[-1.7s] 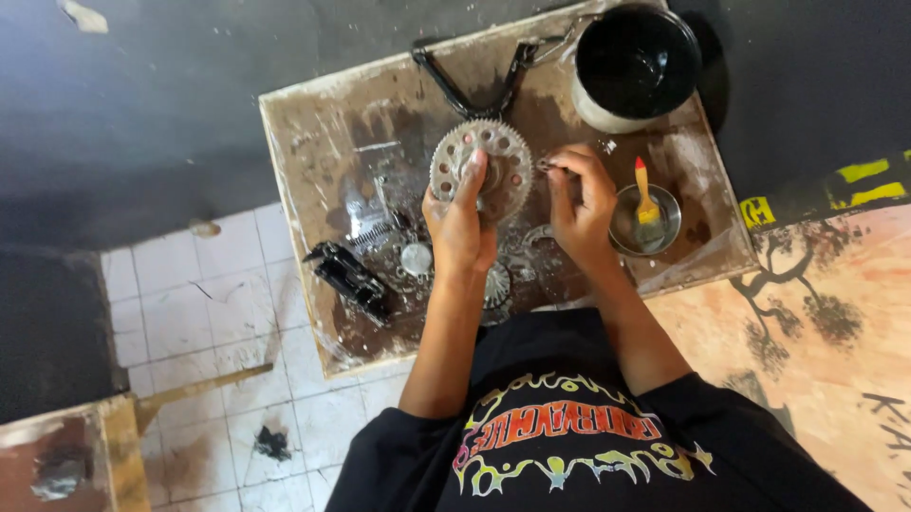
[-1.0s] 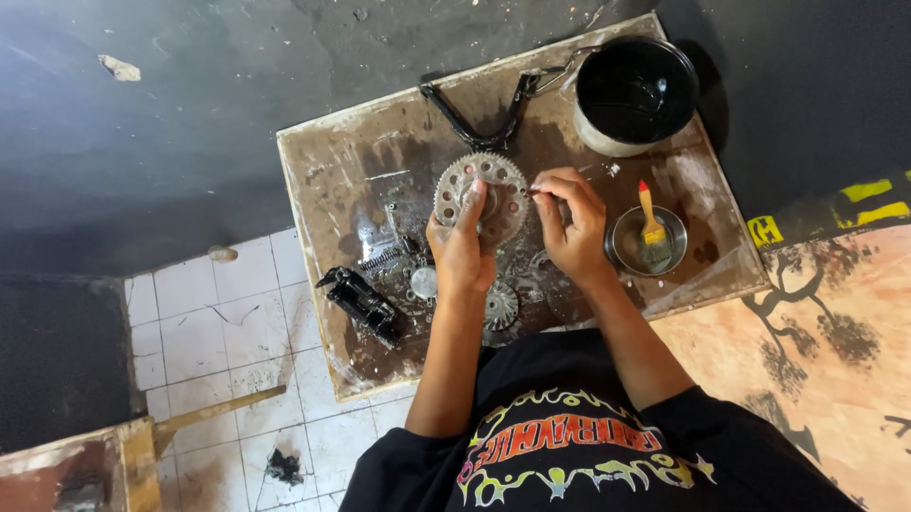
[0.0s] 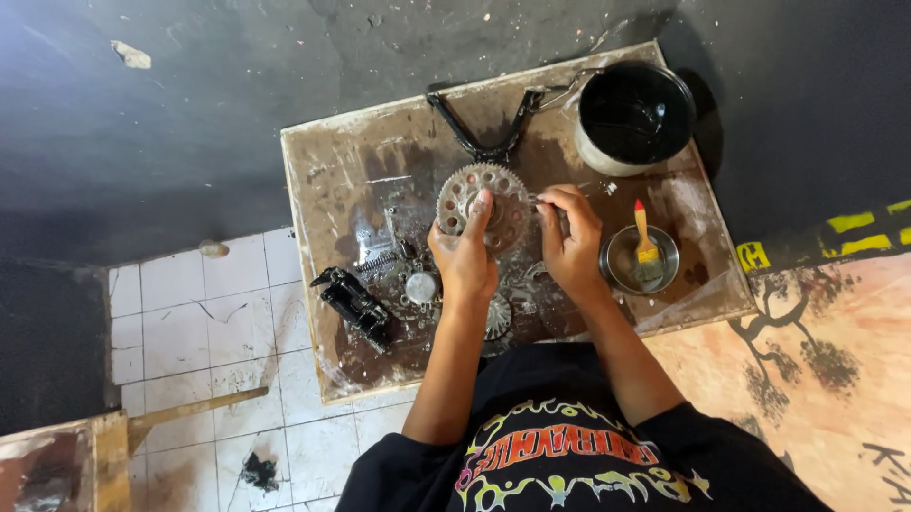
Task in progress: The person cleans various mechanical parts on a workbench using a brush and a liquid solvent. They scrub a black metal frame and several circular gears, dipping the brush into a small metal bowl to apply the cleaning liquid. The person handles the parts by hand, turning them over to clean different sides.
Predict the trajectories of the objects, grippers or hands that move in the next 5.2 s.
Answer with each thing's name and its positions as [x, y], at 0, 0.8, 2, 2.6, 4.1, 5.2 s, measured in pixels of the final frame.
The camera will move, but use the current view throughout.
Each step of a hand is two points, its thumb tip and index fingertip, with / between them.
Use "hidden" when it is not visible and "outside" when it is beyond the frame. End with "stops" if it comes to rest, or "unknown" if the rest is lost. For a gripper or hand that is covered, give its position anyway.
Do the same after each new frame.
large perforated metal gear: [483, 209] [478, 211] [474, 207] [476, 209] [464, 207] [466, 208]
small dark scraping tool: [537, 203] [530, 203] [525, 201] [524, 203] [528, 203] [518, 205]
left hand: [482, 196]/[475, 184] [475, 194]/[472, 184] [471, 191]/[468, 181] [474, 193]/[474, 183] [454, 191]/[457, 182] [457, 193]/[459, 178]
right hand: [542, 204]/[545, 194] [534, 209]/[535, 202] [529, 207]/[532, 197] [527, 205]/[530, 198] [532, 206]/[528, 199] [523, 211]/[524, 203]

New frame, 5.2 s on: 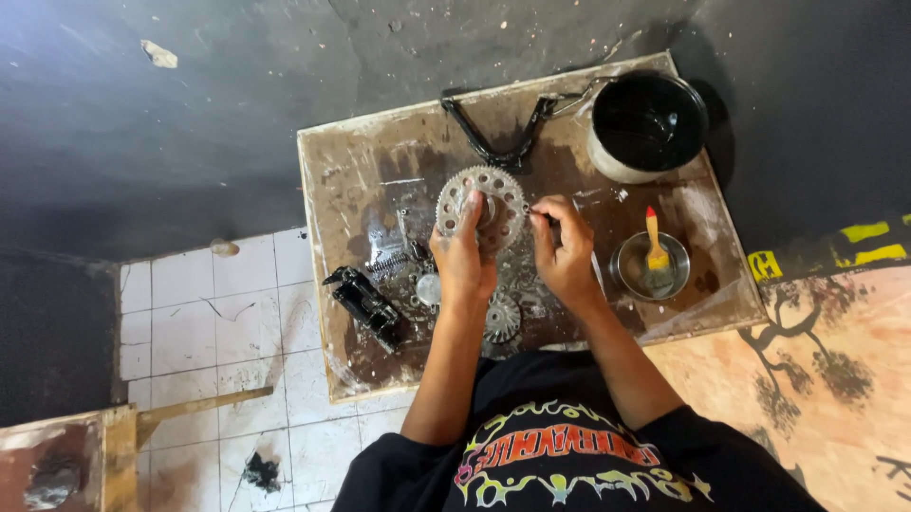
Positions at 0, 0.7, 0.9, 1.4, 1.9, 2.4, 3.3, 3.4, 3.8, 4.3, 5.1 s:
large perforated metal gear: [480, 212] [464, 216] [464, 216] [474, 219] [474, 218] [477, 219] [499, 218] [514, 225] [540, 277] [512, 280] [529, 282]
small dark scraping tool: [531, 210] [513, 214] [518, 220] [521, 212] [522, 215] [529, 217] [557, 215] hidden hidden hidden hidden
left hand: [472, 196]/[474, 183] [451, 204]/[454, 200] [452, 202]/[455, 195] [465, 205]/[470, 202] [465, 206]/[469, 202] [468, 210]/[473, 204] [492, 212]/[485, 199] [511, 219]/[501, 206] [537, 259]/[525, 238] [507, 272]/[513, 262] [532, 277]/[524, 262]
right hand: [536, 217]/[537, 209] [521, 220]/[521, 213] [521, 224]/[524, 217] [524, 220]/[523, 210] [526, 221]/[529, 220] [533, 222]/[534, 223] [561, 220]/[544, 220] [553, 230]/[544, 213] [554, 238]/[552, 247] [645, 262]/[644, 266] [623, 248]/[620, 248]

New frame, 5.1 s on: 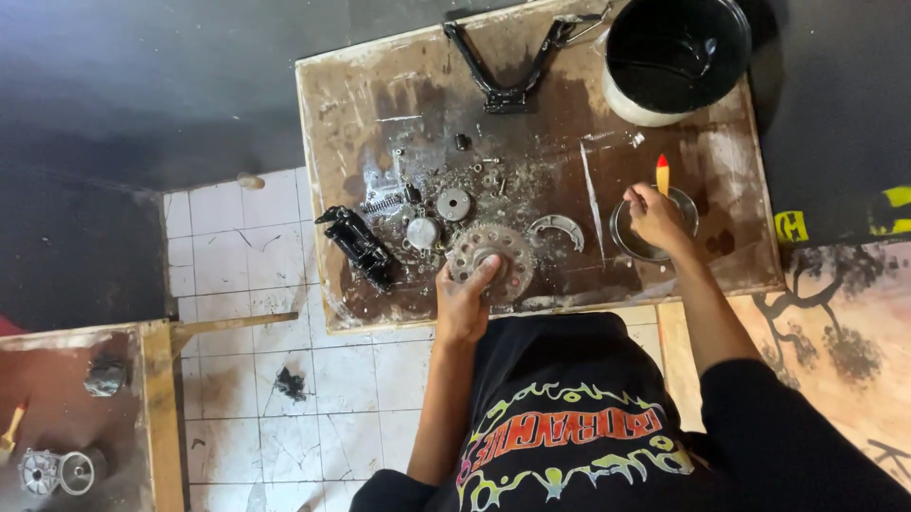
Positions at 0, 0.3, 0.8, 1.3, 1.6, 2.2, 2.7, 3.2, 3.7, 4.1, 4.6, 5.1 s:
large perforated metal gear: [491, 263] [499, 260] [512, 262] [512, 269] [506, 274] [489, 275] [491, 276] [497, 274] [494, 273] [490, 272] [487, 264] [479, 267]
small dark scraping tool: hidden [585, 208] [560, 233] [557, 241] [552, 244] [532, 245] [535, 248] [544, 239] [540, 244] [551, 224] [532, 245] [531, 245]
left hand: [494, 259]/[490, 240] [501, 253]/[501, 237] [514, 252]/[519, 238] [515, 260]/[520, 244] [510, 266]/[513, 252] [492, 266]/[494, 250] [494, 268]/[495, 246] [501, 265]/[502, 248] [498, 264]/[499, 246] [494, 262]/[495, 245] [489, 254]/[486, 238] [482, 255]/[481, 241]
right hand: [629, 204]/[627, 202] [595, 214]/[584, 211] [566, 236]/[565, 227] [562, 240]/[564, 231] [558, 242]/[558, 233] [541, 247]/[538, 240] [544, 249]/[548, 244] [553, 240]/[554, 235] [545, 238]/[549, 237] [558, 228]/[558, 218] [537, 245]/[536, 238] [536, 247]/[534, 236]

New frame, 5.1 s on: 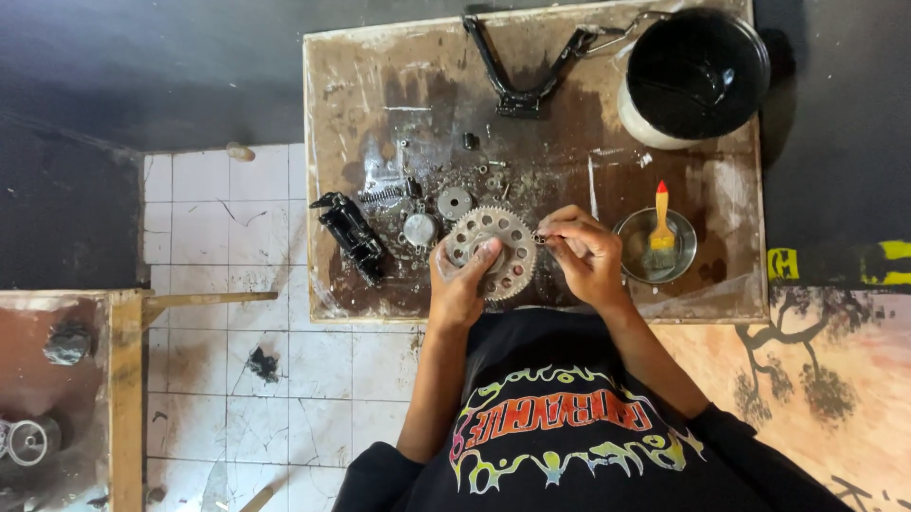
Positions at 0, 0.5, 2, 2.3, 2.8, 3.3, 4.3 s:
large perforated metal gear: [490, 253] [487, 252] [486, 269] [486, 272] [486, 275] [497, 272] [499, 269]
small dark scraping tool: [541, 238] [542, 236] [517, 247] [524, 234] [516, 240] [522, 238] [533, 236]
left hand: [494, 242]/[494, 228] [492, 242]/[491, 228] [483, 255]/[498, 237] [484, 255]/[500, 238] [484, 259]/[504, 236] [500, 257]/[503, 245] [510, 259]/[509, 247]
right hand: [546, 241]/[545, 229] [542, 245]/[535, 236] [521, 259]/[518, 243] [532, 245]/[528, 232] [523, 249]/[519, 220] [528, 268]/[514, 236] [535, 236]/[537, 228]

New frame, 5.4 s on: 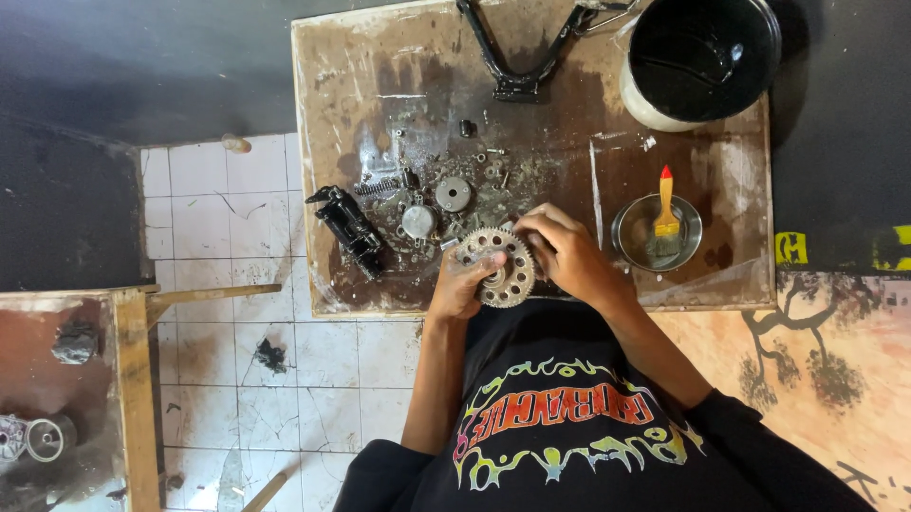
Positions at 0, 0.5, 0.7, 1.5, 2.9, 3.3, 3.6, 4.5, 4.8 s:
large perforated metal gear: [495, 267] [490, 265] [488, 263] [498, 268] [490, 269] [479, 260] [476, 256] [492, 251] [494, 253]
small dark scraping tool: [517, 229] [518, 228] [518, 228] [519, 226] [536, 217] [519, 226] [533, 226] stops
left hand: [502, 258]/[500, 237] [497, 254]/[497, 241] [497, 254]/[496, 239] [506, 262]/[503, 236] [485, 250]/[489, 222] [476, 241]/[482, 233] [475, 238]/[478, 228] [490, 228]/[495, 222] [488, 226]/[498, 222]
right hand: [526, 236]/[514, 227] [542, 254]/[506, 214] [534, 243]/[512, 215] [525, 236]/[523, 222] [538, 222]/[534, 224] [527, 234]/[525, 227] [530, 234]/[526, 228] [538, 229]/[531, 227] [536, 231]/[534, 221]

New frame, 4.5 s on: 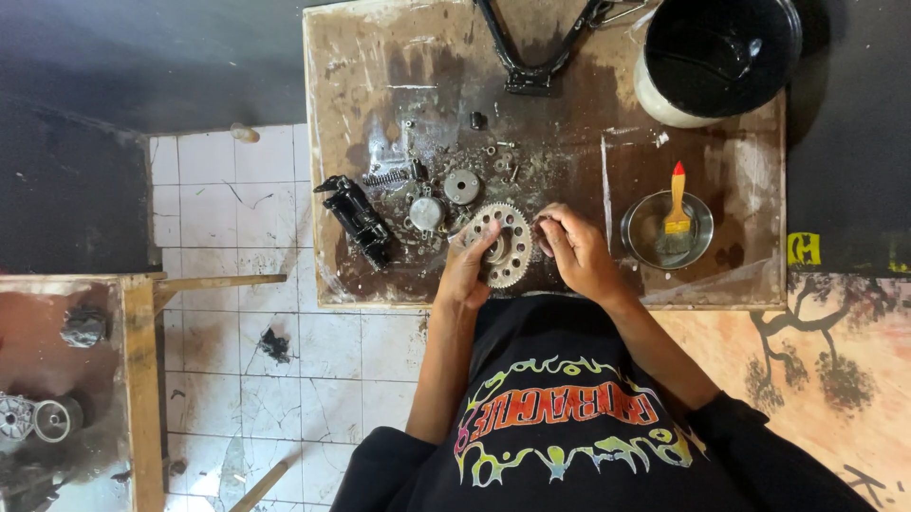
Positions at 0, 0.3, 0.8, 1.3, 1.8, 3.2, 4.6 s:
left hand: [496, 223]/[501, 217] [494, 221]/[504, 217] [495, 223]/[496, 215] [484, 213]/[483, 213] [478, 211]/[477, 208] [479, 215]/[477, 215] [475, 219]/[460, 210]
right hand: [544, 225]/[537, 223] [543, 227]/[541, 217] [549, 230]/[547, 216] [550, 229]/[548, 216] [558, 224]/[556, 213] [549, 233]/[547, 222] [543, 237]/[543, 229]

